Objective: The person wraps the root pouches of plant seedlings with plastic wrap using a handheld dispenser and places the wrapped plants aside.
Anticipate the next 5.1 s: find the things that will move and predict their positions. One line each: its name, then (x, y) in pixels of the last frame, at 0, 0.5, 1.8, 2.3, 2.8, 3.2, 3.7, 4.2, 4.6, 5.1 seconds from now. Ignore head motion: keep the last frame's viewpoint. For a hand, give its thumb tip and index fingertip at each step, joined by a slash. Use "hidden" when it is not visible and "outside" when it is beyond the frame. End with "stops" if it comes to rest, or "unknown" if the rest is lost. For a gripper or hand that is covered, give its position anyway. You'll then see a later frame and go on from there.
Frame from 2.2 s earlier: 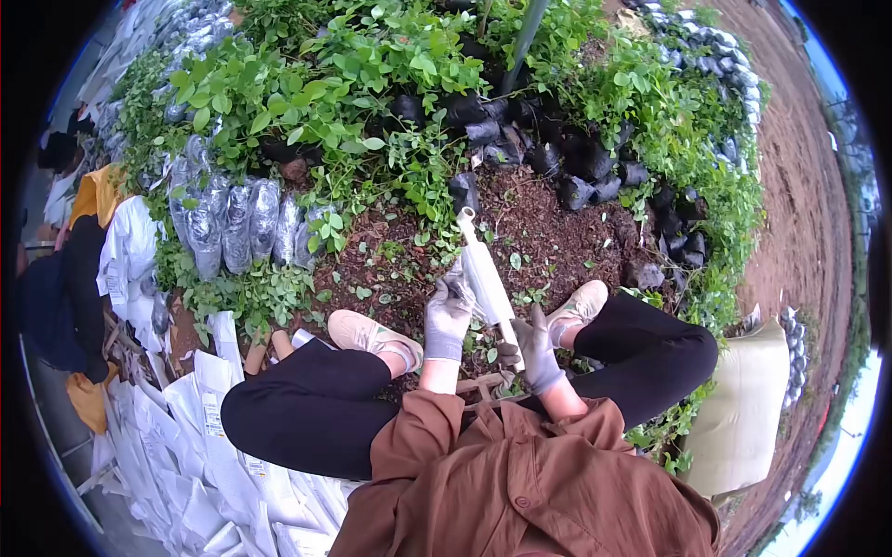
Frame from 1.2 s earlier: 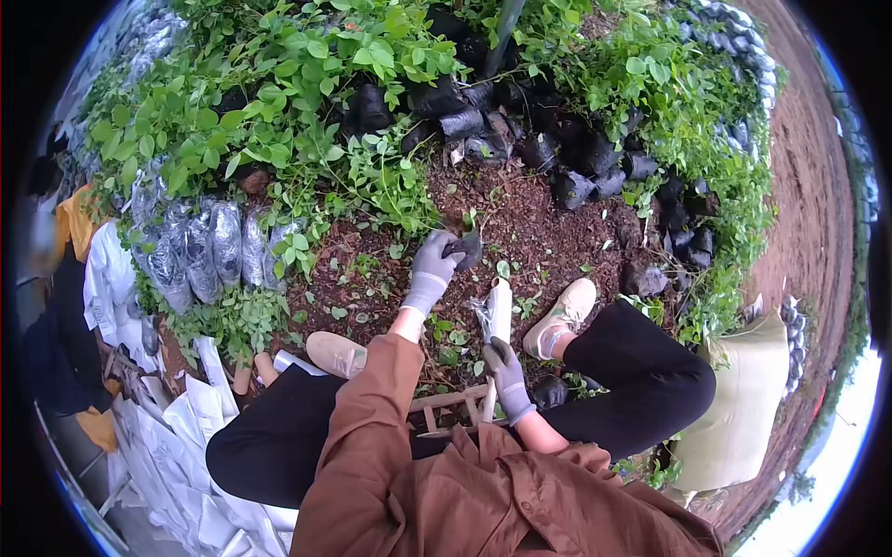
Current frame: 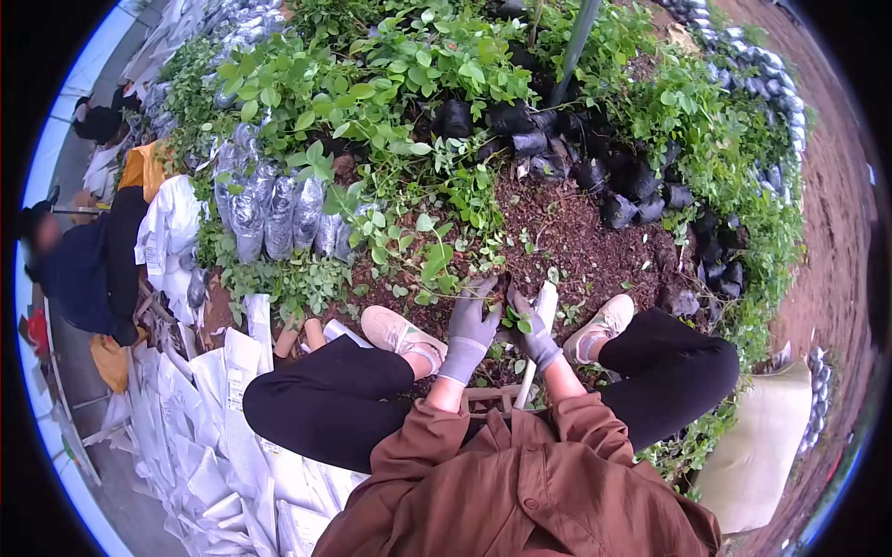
long-stemmed seedling in black pouch: (491, 294) (484, 298) (453, 304) (450, 300) (444, 298) (431, 308) (449, 308) (434, 309) (439, 309) (439, 321)
leafy seedling in black pouch: hidden hidden hidden (540, 130) (524, 253) (494, 296) (517, 285) (467, 309) (464, 301) (455, 316)
left hand: (497, 305)/(493, 277) (500, 305)/(480, 274) (469, 303)/(457, 294) (462, 297)/(451, 297) (453, 299)/(440, 297) (442, 308)/(426, 296) (455, 310)/(441, 300) (454, 326)/(439, 301) (458, 321)/(441, 299) (437, 335)/(436, 331)
right hand: (514, 298)/(506, 288) (518, 315)/(518, 292) (478, 278)/(474, 263) (526, 138)/(532, 128) (539, 247)/(539, 254) (492, 284)/(495, 277) (537, 287)/(534, 289) (468, 299)/(472, 288) (470, 295)/(469, 287) (448, 319)/(465, 289)

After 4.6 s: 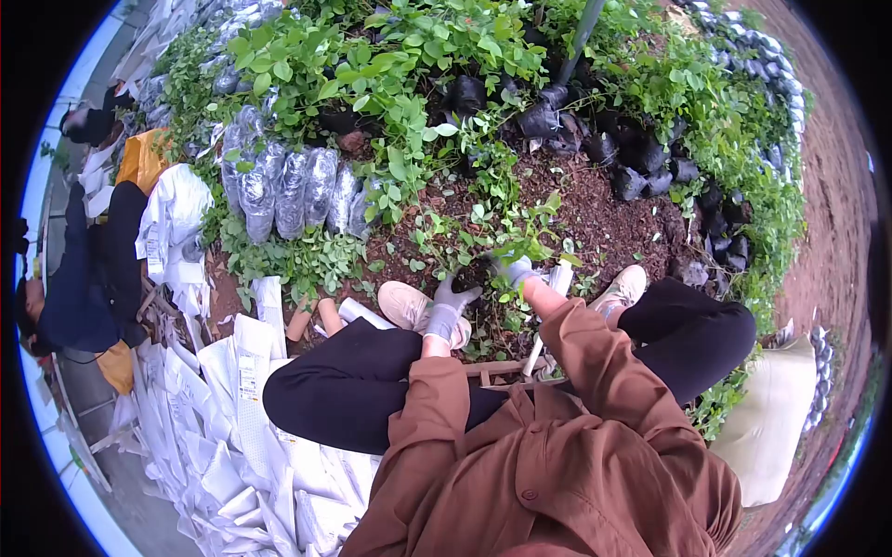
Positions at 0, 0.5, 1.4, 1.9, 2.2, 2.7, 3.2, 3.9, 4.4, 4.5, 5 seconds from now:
white plastic wrap dispenser: (555, 295) (555, 295) (554, 295) (548, 282) (534, 315) (519, 280) (479, 268) (481, 269) (494, 262) stops
leafy seedling in black pouch: (482, 273) (475, 288) (471, 281) (470, 281) (473, 281) (475, 273) (465, 286) (472, 296) (480, 297) (482, 299) (477, 290)
left hand: (481, 291)/(461, 270) (455, 308)/(454, 305) (450, 279)/(449, 277) (451, 276)/(449, 274) (451, 271)/(449, 268) (457, 265)/(453, 264) (455, 269)/(453, 267) (464, 272)/(453, 278) (464, 277)/(458, 284) (469, 275)/(462, 282) (467, 278)/(462, 292)
right hand: (488, 267)/(487, 259) (471, 289)/(487, 259) (545, 313)/(554, 317) (529, 303)/(531, 313) (533, 326)/(528, 332) (537, 317)/(532, 334) (498, 310)/(506, 297) (500, 314)/(506, 303) (508, 307)/(512, 300) stops

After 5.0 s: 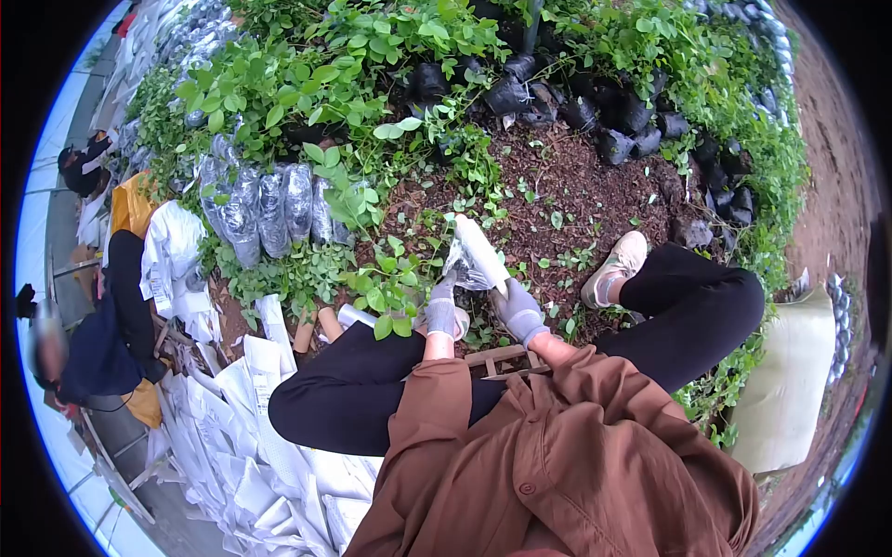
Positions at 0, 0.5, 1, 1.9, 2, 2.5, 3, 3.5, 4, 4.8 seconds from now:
white plastic wrap dispenser: (482, 253) (486, 253) (496, 175) (456, 422) (469, 409) (479, 232) (421, 290) (458, 194) (453, 429) (583, 237)
long-stemmed seedling in black pouch: (450, 278) (457, 280) (414, 255) (353, 232) (366, 236) (501, 353) (367, 261) (435, 365) (396, 338) (522, 349)
leafy seedling in black pouch: (467, 280) (473, 281) (428, 256) (367, 214) (379, 223) (516, 347) (380, 229) (449, 357) (405, 321) (537, 343)
left hand: (454, 270)/(453, 284) (453, 274)/(456, 277) (411, 251)/(421, 246) (302, 244)/(338, 217) (341, 274)/(352, 242) (459, 370)/(465, 329) (343, 325)/(307, 293) (366, 398)/(378, 341) (368, 374)/(380, 331) (441, 322)/(424, 271)
right hand: (496, 293)/(507, 288) (499, 290)/(506, 284) (537, 219)/(538, 184) (567, 406)/(564, 383) (589, 392)/(611, 359) (532, 290)/(533, 232) (514, 281)/(488, 227) (532, 265)/(526, 196) (533, 406)/(493, 391) (588, 323)/(551, 324)

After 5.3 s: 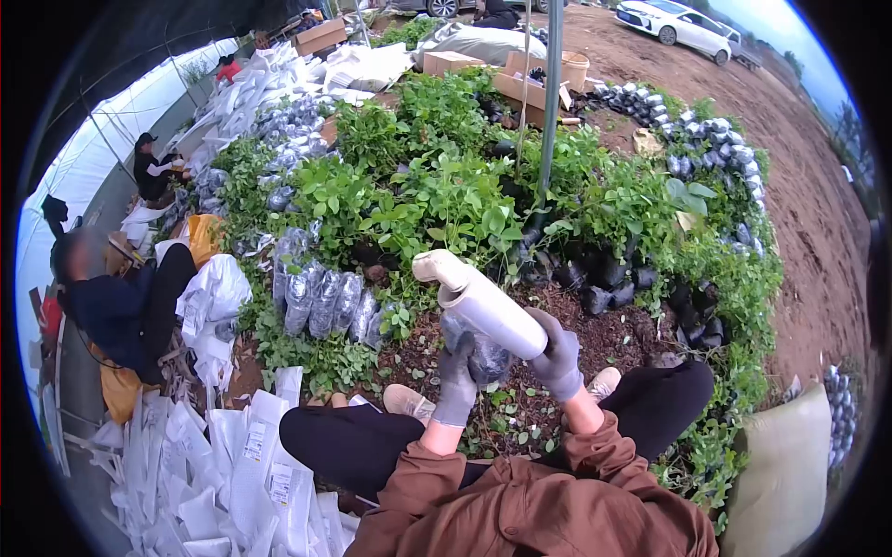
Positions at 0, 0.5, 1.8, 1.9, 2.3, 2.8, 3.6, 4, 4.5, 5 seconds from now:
white plastic wrap dispenser: (492, 313) (519, 312) (467, 322) (448, 322) (483, 324) (476, 332) (473, 344) (476, 341) (518, 316) (498, 356)
long-stemmed seedling in black pouch: (479, 352) (490, 366) (473, 379) (473, 379) (468, 382) (473, 383) (477, 401) (510, 401) (427, 374) (225, 343)
leafy seedling in black pouch: (488, 354) (500, 366) (480, 377) (480, 379) (477, 382) (480, 382) (485, 400) (514, 400) (430, 372) (227, 343)
left hand: (464, 334)/(466, 324) (452, 349)/(490, 337) (449, 381)/(450, 366) (447, 361)/(452, 357) (422, 369)/(446, 353) (451, 376)/(441, 346) (452, 397)/(456, 378) (484, 394)/(470, 372) (381, 375)/(363, 353) (248, 316)/(227, 295)
right hand: (521, 341)/(528, 312) (519, 352)/(516, 350) (484, 356)/(487, 333) (475, 358)/(477, 331) (495, 365)/(489, 378) (488, 370)/(492, 341) (509, 377)/(491, 346) (477, 370)/(496, 341) (522, 341)/(539, 330) (505, 377)/(521, 358)

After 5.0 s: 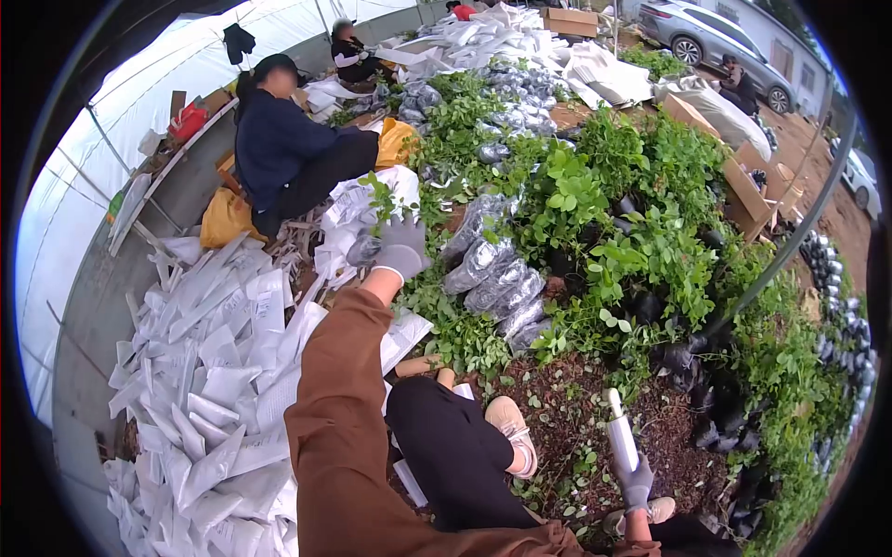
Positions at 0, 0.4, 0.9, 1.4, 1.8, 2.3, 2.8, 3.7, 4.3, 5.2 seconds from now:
white plastic wrap dispenser: (622, 441) (638, 428) (659, 437) (643, 440) (658, 439) (637, 442) (657, 446) (650, 443) (651, 433) (627, 471)
long-stemmed seedling in black pouch: (365, 251) (386, 244) (386, 244) (386, 244) (386, 244) (386, 244) (386, 244) (386, 244) (386, 244) hidden
leafy seedling in black pouch: (368, 253) (390, 248) (390, 248) (390, 248) (390, 248) (390, 248) (390, 248) (390, 248) (390, 248) hidden
left hand: (427, 259)/(417, 224) (560, 424)/(561, 409) (687, 490)/(700, 472) (721, 506)/(740, 484) (638, 434)/(638, 434) (636, 417)/(631, 415) (616, 414)/(616, 415) (636, 430)/(635, 429) (626, 422)/(628, 426) (686, 366)/(694, 340)
right hand: (614, 464)/(635, 455) (649, 449)/(630, 459) (659, 456)/(642, 456) (643, 453)/(628, 454) (659, 461)/(639, 462) (637, 468)/(639, 457) (656, 471)/(637, 466) (650, 468)/(639, 463) (662, 458)/(639, 452) (622, 482)/(629, 490)

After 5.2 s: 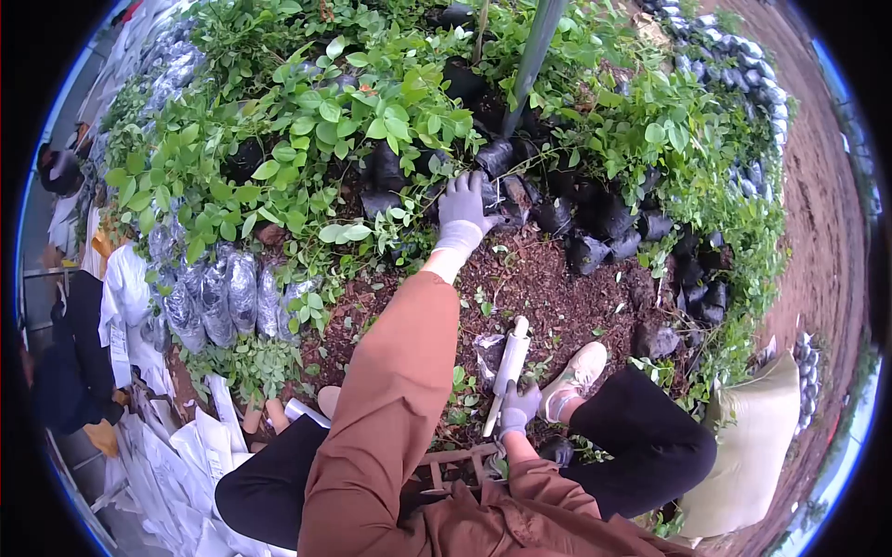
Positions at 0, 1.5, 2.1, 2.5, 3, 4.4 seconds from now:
white plastic wrap dispenser: (510, 365) (508, 375) (508, 375) (508, 375) (508, 375) (411, 341)
leafy seedling in black pouch: (478, 196) (389, 373) (393, 356) (394, 347) (387, 355) (384, 335)
broad-leaved seedling in black pouch: hidden hidden (465, 255) (457, 312) (407, 369) (388, 330)
left hand: (491, 211)/(478, 172) (375, 384)/(364, 369) (406, 354)/(399, 352) (408, 349)/(383, 339) (395, 373)/(388, 347) (402, 349)/(386, 337)
right hand: (512, 382)/(530, 379) (415, 360)/(421, 352) (476, 245)/(480, 262) (474, 301)/(477, 285) (417, 356)/(407, 336) (427, 390)/(430, 361)

